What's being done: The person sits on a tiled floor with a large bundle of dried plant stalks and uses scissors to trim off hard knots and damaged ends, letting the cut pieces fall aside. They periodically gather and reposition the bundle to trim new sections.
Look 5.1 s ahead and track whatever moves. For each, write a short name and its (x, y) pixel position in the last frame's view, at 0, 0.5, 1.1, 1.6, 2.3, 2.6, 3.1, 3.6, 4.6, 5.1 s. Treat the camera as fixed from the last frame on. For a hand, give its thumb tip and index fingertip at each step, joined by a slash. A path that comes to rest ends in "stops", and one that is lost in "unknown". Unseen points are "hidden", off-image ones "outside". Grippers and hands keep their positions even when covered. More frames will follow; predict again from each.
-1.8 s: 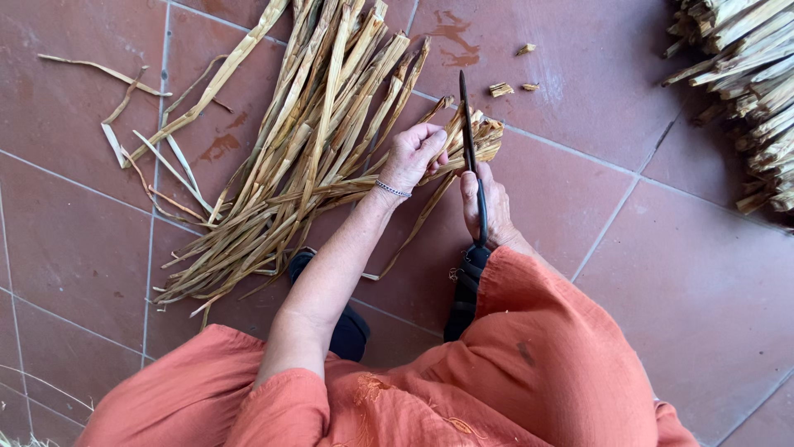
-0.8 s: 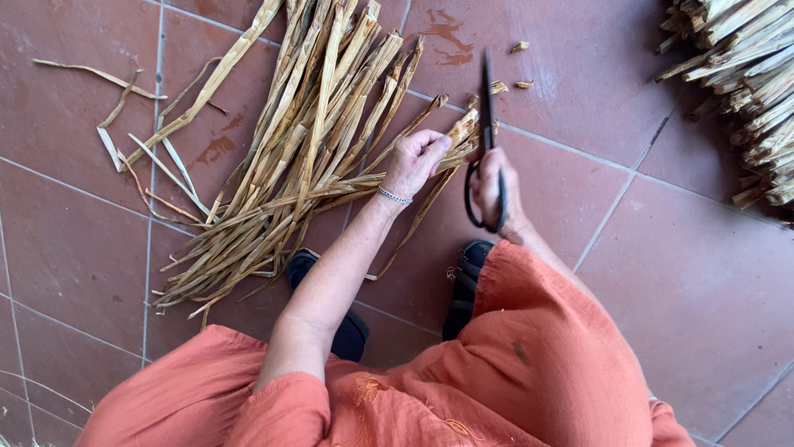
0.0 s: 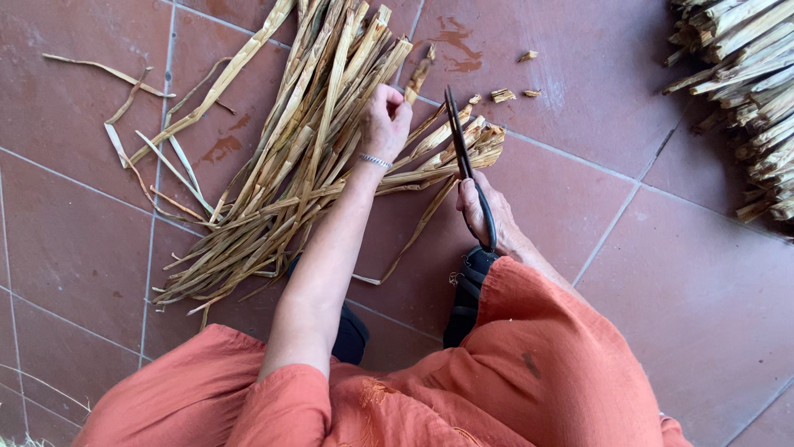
large black scissors: (465, 168) (465, 167) (517, 147) (481, 159) (482, 155) (483, 155) (479, 159) (518, 139) (485, 160) (496, 160)
dried plant stalk: (411, 92) (438, 123) (448, 132) hidden hidden hidden hidden hidden hidden hidden
dried plant stalk: hidden (416, 87) (416, 87) (420, 80) (442, 123) (448, 119) (447, 126) hidden hidden hidden
dried plant stalk: hidden hidden hidden hidden hidden hidden hidden (429, 105) (440, 129) (444, 145)
left hand: (410, 99)/(401, 96) (439, 124)/(438, 120) (444, 134)/(444, 132) (420, 85)/(411, 81) (431, 131)/(429, 124) (438, 126)/(434, 121) (442, 130)/(438, 128) (431, 131)/(418, 105) (430, 143)/(427, 136) (432, 154)/(429, 151)
right hand: (467, 179)/(461, 175) (464, 180)/(462, 179) (517, 155)/(494, 161) (485, 169)/(470, 167) (480, 166)/(477, 165) (485, 167)/(476, 168) (489, 167)/(475, 172) (525, 148)/(499, 156) (489, 179)/(478, 163) (494, 173)/(485, 177)

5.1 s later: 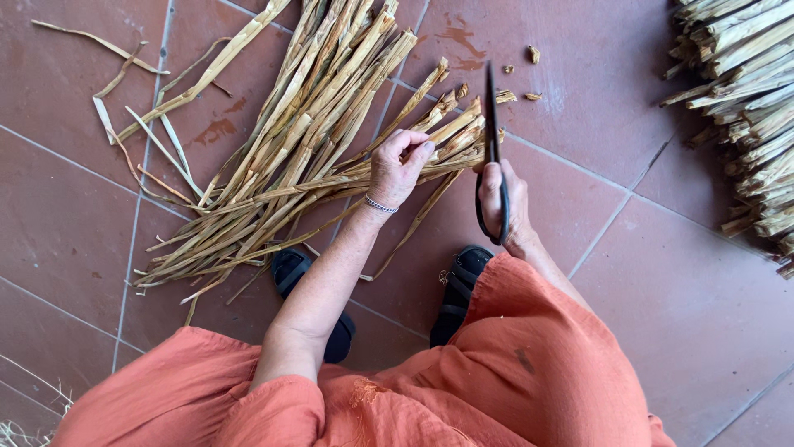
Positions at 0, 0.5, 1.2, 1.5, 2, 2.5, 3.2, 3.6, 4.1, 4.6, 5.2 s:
large black scissors: (493, 151) (494, 158) (475, 161) (476, 159) (519, 153) (480, 160) (520, 145) (491, 160) (471, 168) (482, 164) (500, 157)
dried plant stalk: hidden (377, 73) (442, 129) (445, 139) hidden hidden hidden hidden hidden hidden hidden
dried plant stalk: hidden hidden hidden hidden hidden hidden hidden (384, 67) (395, 75) (437, 135) (426, 136)
left hand: (430, 143)/(427, 139) (391, 87)/(376, 69) (432, 143)/(435, 142) (437, 149)/(441, 148) (441, 161)/(430, 152) (430, 140)/(428, 138) (430, 142)/(423, 137) (420, 102)/(418, 91) (390, 82)/(382, 84) (431, 149)/(420, 146) (433, 144)/(421, 130)
right hand: (491, 165)/(481, 168) (494, 170)/(478, 168) (475, 176)/(468, 160) (473, 173)/(465, 170) (523, 169)/(499, 165) (484, 177)/(474, 159) (521, 161)/(500, 157) (489, 177)/(474, 172) (474, 183)/(464, 173) (479, 180)/(476, 168) (501, 172)/(481, 166)

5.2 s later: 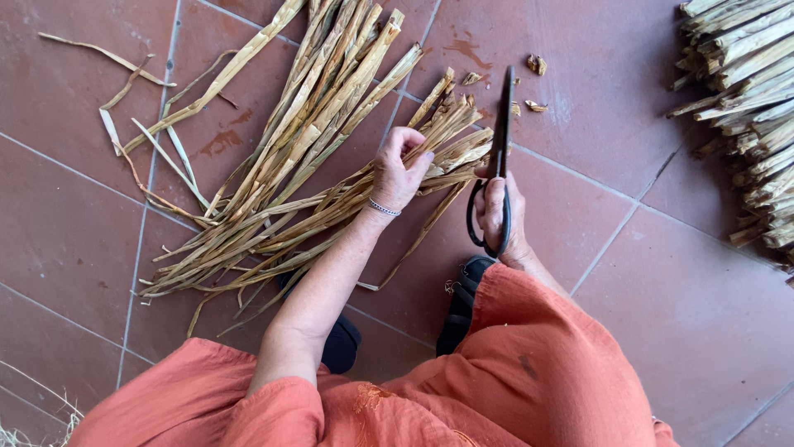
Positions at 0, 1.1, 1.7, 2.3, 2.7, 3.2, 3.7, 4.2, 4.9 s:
large black scissors: (498, 164) (459, 178) (510, 161) (514, 157) (501, 152) (458, 171) (467, 173) (469, 171) (464, 177)
dried plant stalk: (424, 144) (428, 128) (452, 163) (455, 170) (428, 137) (419, 114) (425, 116) hidden hidden
dried plant stalk: hidden hidden hidden hidden hidden (379, 82) (379, 82) (379, 82) (405, 86)
left hand: (432, 152)/(419, 138) (435, 146)/(428, 136) (444, 182)/(448, 172) (455, 191)/(454, 180) (439, 159)/(439, 150) (430, 134)/(431, 126) (432, 133)/(437, 134) (429, 142)/(435, 119) (404, 82)/(403, 84)
right hand: (498, 178)/(479, 173) (465, 198)/(448, 184) (466, 188)/(488, 152) (470, 183)/(489, 154) (471, 176)/(480, 156) (452, 198)/(453, 172) (463, 194)/(458, 183) (474, 177)/(455, 182) (466, 189)/(454, 188)

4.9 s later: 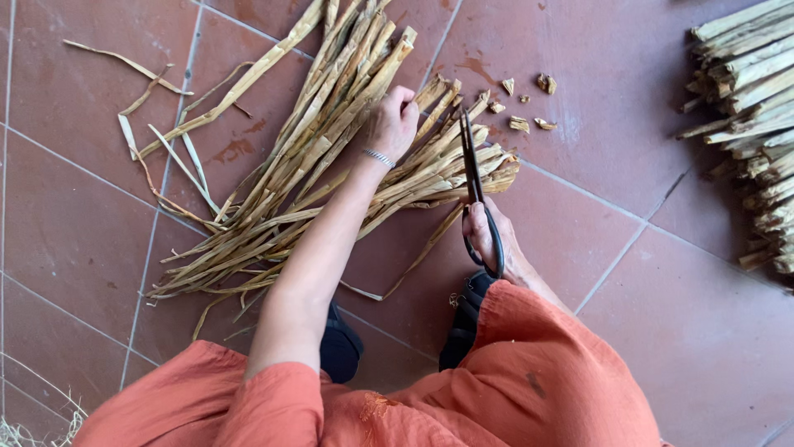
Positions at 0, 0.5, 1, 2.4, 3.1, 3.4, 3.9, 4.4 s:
large black scissors: (475, 191) (476, 185) (490, 183) (483, 184) (540, 180) (522, 182) (481, 186) (476, 194)
dried plant stalk: (419, 102) (456, 151) (460, 156) hidden hidden hidden hidden hidden
dried plant stalk: hidden hidden hidden (383, 82) (383, 82) (383, 82) (383, 82) (404, 87)
left hand: (418, 96)/(417, 98) (450, 156)/(449, 157) (449, 155)/(446, 155) (450, 157)/(450, 155) (465, 173)/(458, 155) (466, 164)/(461, 159) (451, 142)/(454, 127) (402, 92)/(392, 86)
right hand: (476, 203)/(465, 202) (477, 201)/(470, 184) (487, 195)/(480, 193) (481, 201)/(477, 190) (552, 191)/(520, 183) (528, 194)/(505, 181) (488, 194)/(469, 197) (483, 202)/(465, 205)

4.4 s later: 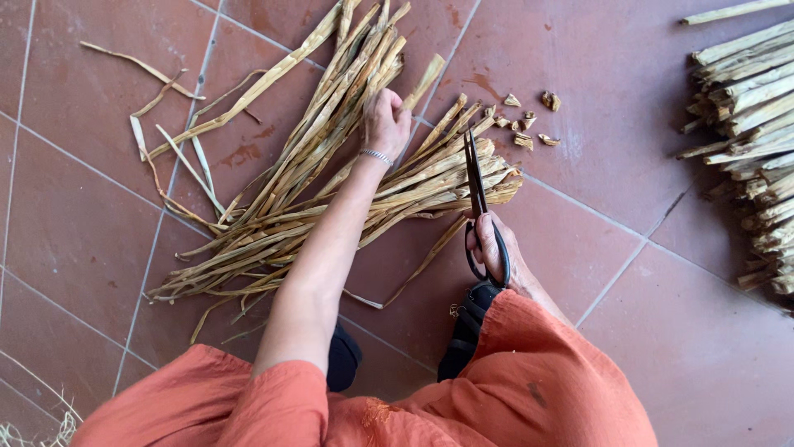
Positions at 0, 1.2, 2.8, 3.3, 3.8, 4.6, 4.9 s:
large black scissors: (479, 206) (488, 191) (567, 177) (586, 176) (553, 167) (568, 192) (473, 195)
bundle of dried tan stalks: (385, 205) (385, 205) (369, 219) (272, 159) (352, 215) (370, 242) (370, 242)
dried plant stalk: (412, 99) (451, 170) hidden hidden hidden hidden hidden
long dried plant stalk: (275, 72) (275, 72) (275, 72) (275, 72) (275, 72) (212, 85) (247, 72)
left hand: (409, 104)/(400, 98) (446, 185)/(441, 174) (421, 221)/(409, 158) (287, 153)/(277, 110) (371, 207)/(368, 175) (344, 43)/(347, 30) (369, 32)/(362, 16)
right hand: (485, 215)/(468, 217) (486, 203)/(480, 203) (589, 187)/(542, 179) (598, 188)/(559, 173) (537, 181)/(527, 167) (547, 224)/(559, 197) (467, 213)/(465, 199)

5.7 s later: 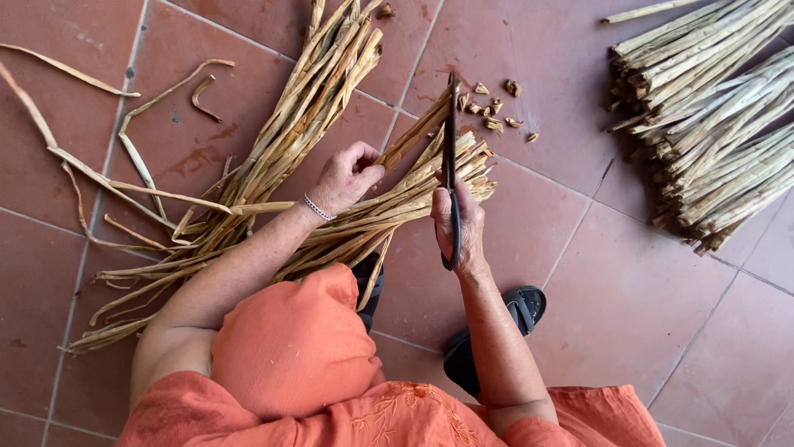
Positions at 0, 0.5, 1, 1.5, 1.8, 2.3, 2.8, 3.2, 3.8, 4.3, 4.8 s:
large black scissors: (449, 174) (428, 204) (425, 196) (424, 200) (427, 191) (466, 173) (416, 208) (422, 209) (431, 172) (431, 174) (417, 183)
long dried plant stalk: (385, 159) (379, 170) (373, 151) (388, 157) (390, 152) (394, 136) hidden hidden hidden hidden hidden
dried plant stalk: hidden hidden hidden hidden hidden hidden hidden (350, 66) (395, 142) (407, 156) (407, 144)
left hand: (386, 167)/(384, 156) (405, 133)/(416, 134) (402, 145)/(406, 139) (409, 149)/(415, 156) (407, 150)/(409, 160) (408, 139)/(415, 138) (359, 88)/(347, 70) (341, 79)/(335, 68) (389, 151)/(386, 152) (399, 164)/(397, 167) (406, 138)/(405, 138)
right hand: (441, 189)/(441, 171) (447, 218)/(411, 203) (416, 223)/(426, 186) (411, 219)/(423, 193) (417, 213)/(423, 191) (471, 184)/(443, 183) (426, 201)/(401, 214) (432, 204)/(406, 216) (437, 185)/(421, 167) (434, 184)/(415, 182) (408, 201)/(422, 174)

